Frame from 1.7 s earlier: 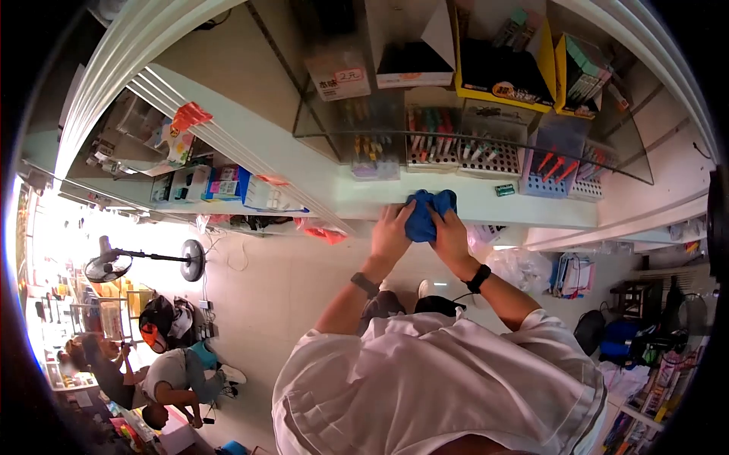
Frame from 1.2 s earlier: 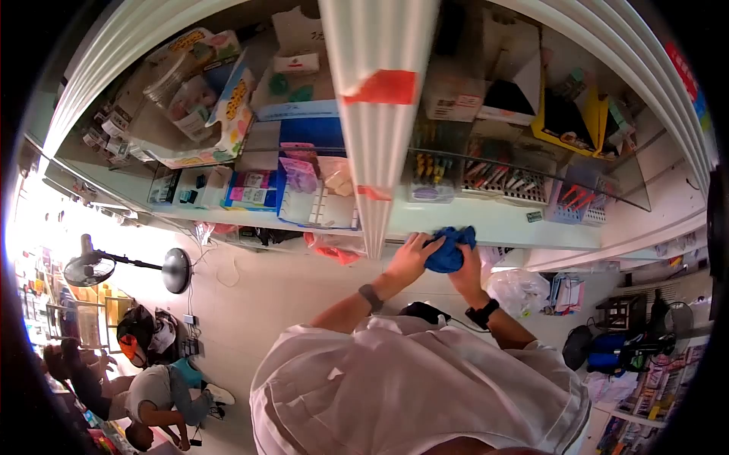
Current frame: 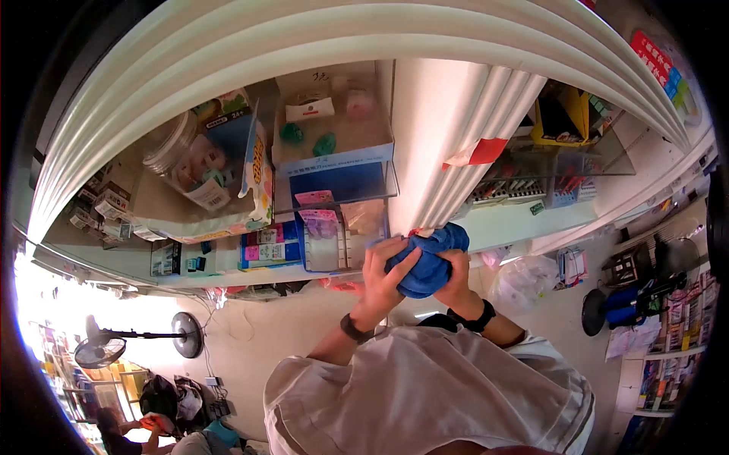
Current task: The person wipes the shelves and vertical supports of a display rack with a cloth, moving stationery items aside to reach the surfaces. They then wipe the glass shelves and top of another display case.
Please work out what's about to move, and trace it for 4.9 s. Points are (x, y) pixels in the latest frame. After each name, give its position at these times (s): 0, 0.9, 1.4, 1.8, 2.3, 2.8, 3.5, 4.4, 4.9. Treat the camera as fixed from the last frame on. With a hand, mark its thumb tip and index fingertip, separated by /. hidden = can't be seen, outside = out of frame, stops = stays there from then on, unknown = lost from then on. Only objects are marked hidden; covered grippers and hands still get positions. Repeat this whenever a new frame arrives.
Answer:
blue cleaning cloth: (428, 262) (515, 355) (543, 260) (464, 230) (469, 220) (621, 289) (689, 298) (660, 98) (657, 87)
left hand: (416, 266)/(421, 247) (538, 393)/(585, 403) (512, 272)/(528, 232) (444, 240)/(455, 223) (442, 229)/(452, 217) (634, 371)/(677, 368) (645, 374)/(664, 361) (680, 97)/(674, 66) (674, 105)/(662, 45)
right hand: (415, 268)/(433, 248) (475, 275)/(531, 235) (485, 265)/(573, 243) (447, 246)/(468, 217) (443, 248)/(465, 210) (527, 311)/(576, 267) (697, 288)/(699, 250) (669, 89)/(662, 70) (666, 84)/(654, 45)

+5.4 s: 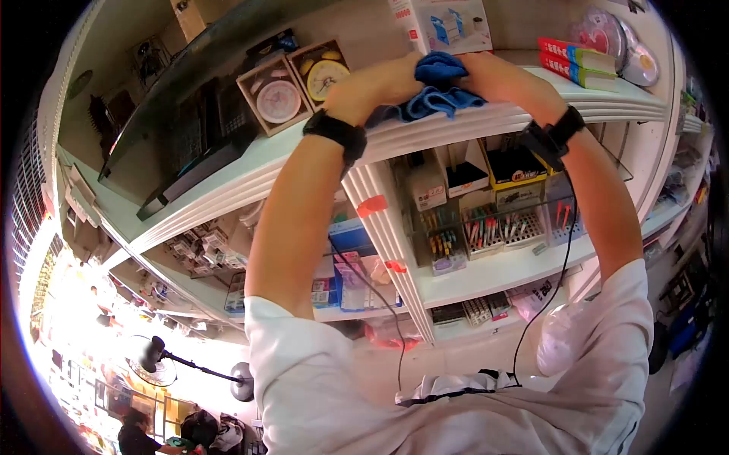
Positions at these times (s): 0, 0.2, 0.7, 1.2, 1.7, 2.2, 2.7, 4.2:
blue cleaning cloth: (436, 91) (433, 101) (395, 102) (389, 88) (459, 90) (434, 93) (426, 114) (447, 110)
left hand: (427, 86)/(430, 67) (421, 95)/(414, 68) (383, 92)/(378, 82) (445, 59)/(430, 50) (429, 83)/(423, 73) (414, 91)/(419, 72) (405, 98)/(398, 81) (422, 94)/(419, 76)
right hand: (454, 84)/(442, 68) (453, 92)/(448, 78) (408, 91)/(412, 82) (474, 71)/(473, 63) (466, 80)/(468, 72) (449, 85)/(442, 78) (443, 96)/(434, 84) (467, 94)/(451, 78)

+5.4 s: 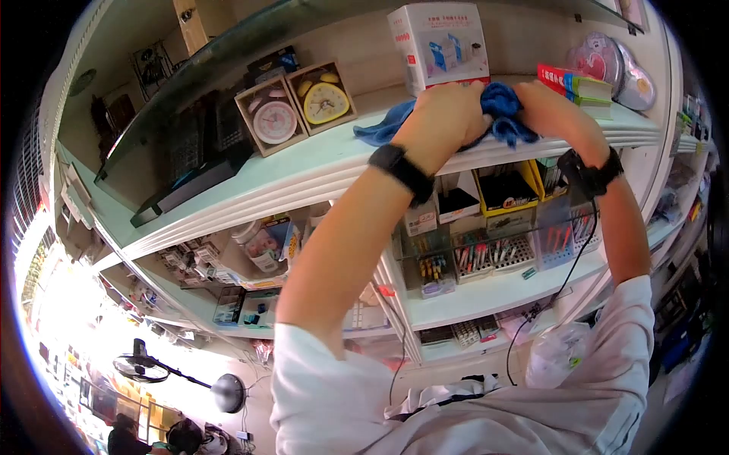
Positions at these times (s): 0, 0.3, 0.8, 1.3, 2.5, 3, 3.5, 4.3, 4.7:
blue cleaning cloth: (497, 114) (458, 132) (471, 133) (358, 155) (332, 161) (467, 182) (504, 286) (473, 300) (498, 300)
left hand: (486, 116)/(476, 92) (450, 131)/(431, 103) (469, 144)/(462, 105) (359, 157)/(362, 124) (311, 173)/(314, 130) (442, 200)/(479, 165) (489, 306)/(498, 279) (464, 311)/(465, 295) (493, 307)/(494, 294)
right hand: (514, 111)/(512, 104) (476, 120)/(467, 111) (494, 125)/(483, 110) (390, 145)/(390, 132) (351, 161)/(348, 138) (493, 194)/(487, 161) (508, 298)/(502, 279) (480, 305)/(472, 292) (502, 309)/(500, 294)

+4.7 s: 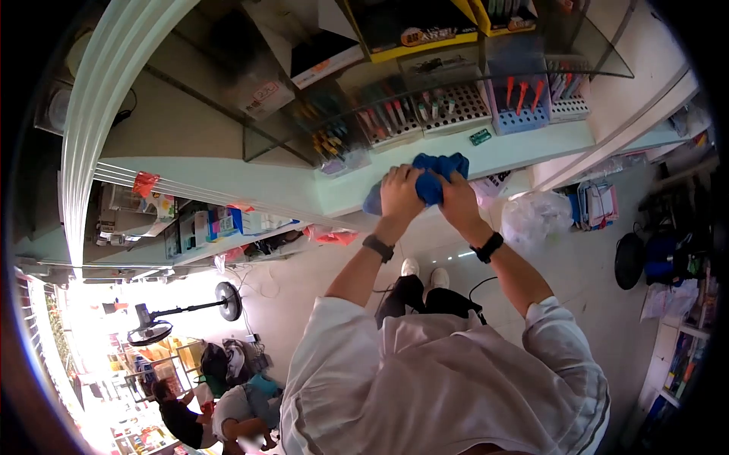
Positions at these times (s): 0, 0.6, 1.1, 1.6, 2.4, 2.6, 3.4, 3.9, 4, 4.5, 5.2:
blue cleaning cloth: (429, 180) (384, 182) (381, 193) (369, 189) (560, 150) (579, 148) (635, 82) (592, 41) (594, 46) (577, 32) (584, 43)
left hand: (422, 190)/(422, 172) (374, 193)/(372, 172) (366, 205)/(369, 186) (360, 205)/(355, 190) (548, 161)/(556, 140) (568, 157)/(576, 138) (607, 108)/(627, 69) (591, 39)/(594, 22) (597, 54)/(598, 28) (570, 29)/(568, 13) (578, 43)/(587, 28)
right hand: (437, 192)/(432, 171) (398, 189)/(388, 173) (393, 206)/(381, 185) (373, 209)/(361, 189) (560, 162)/(562, 141) (576, 161)/(580, 140) (638, 102)/(653, 66) (604, 47)/(596, 37) (603, 54)/(596, 42) (585, 36)/(577, 23) (598, 57)/(588, 47)

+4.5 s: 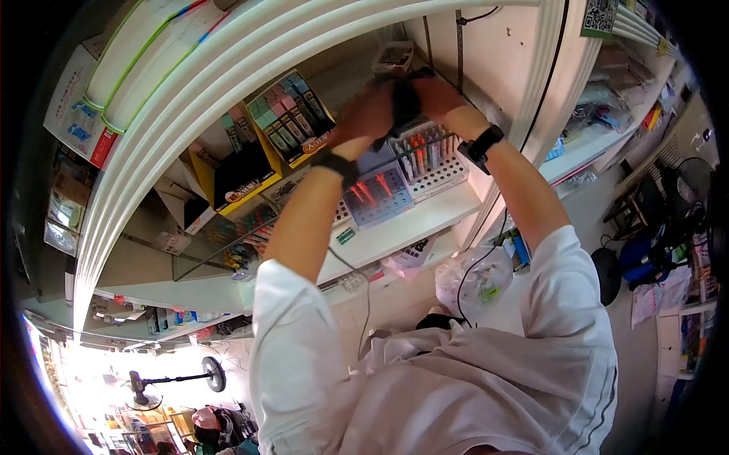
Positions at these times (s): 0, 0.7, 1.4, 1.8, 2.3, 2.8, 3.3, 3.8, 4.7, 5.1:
blue cleaning cloth: (403, 104) (402, 118) (446, 114) (500, 100) (498, 75) (504, 75) (504, 84) (394, 135) (435, 127) (397, 154)
left hand: (388, 108)/(389, 87) (380, 129)/(395, 101) (434, 129)/(434, 88) (487, 128)/(487, 85) (491, 99)/(491, 69) (492, 96)/(496, 71) (490, 102)/(499, 78) (366, 138)/(367, 108) (414, 126)/(418, 102) (378, 168)/(381, 143)
right hand: (415, 103)/(404, 92) (431, 120)/(421, 114) (468, 120)/(446, 94) (507, 116)/(509, 106) (512, 97)/(516, 87) (517, 101)/(520, 94) (520, 113)/(514, 91) (412, 137)/(401, 121) (452, 132)/(447, 116) (416, 172)/(409, 147)

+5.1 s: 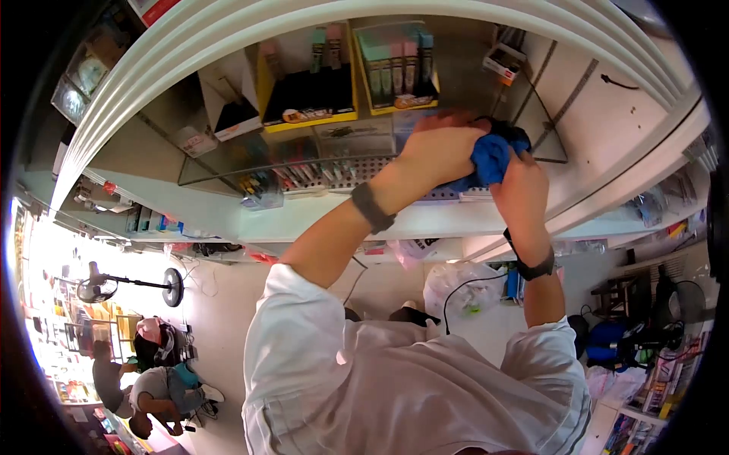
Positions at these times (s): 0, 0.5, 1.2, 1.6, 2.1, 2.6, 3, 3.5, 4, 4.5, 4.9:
blue cleaning cloth: (492, 154) (260, 165) (291, 224) (325, 224) (287, 227) (330, 227) (286, 229) (262, 223) (269, 224) (283, 234) (279, 222)
left hand: (473, 158)/(485, 136) (245, 176)/(242, 153) (281, 235)/(286, 219) (308, 230)/(321, 214) (269, 231)/(281, 218) (311, 226)/(324, 215) (273, 238)/(281, 223) (250, 225)/(252, 209) (260, 234)/(262, 215) (269, 238)/(274, 225) (270, 227)/(274, 209)
right hand: (497, 178)/(502, 152) (282, 179)/(272, 160) (298, 237)/(281, 210) (331, 244)/(329, 217) (296, 234)/(290, 218) (343, 240)/(337, 215) (294, 240)/(287, 220) (271, 228)/(263, 205) (278, 231)/(270, 213) (292, 243)/(287, 224) (286, 226)/(279, 209)

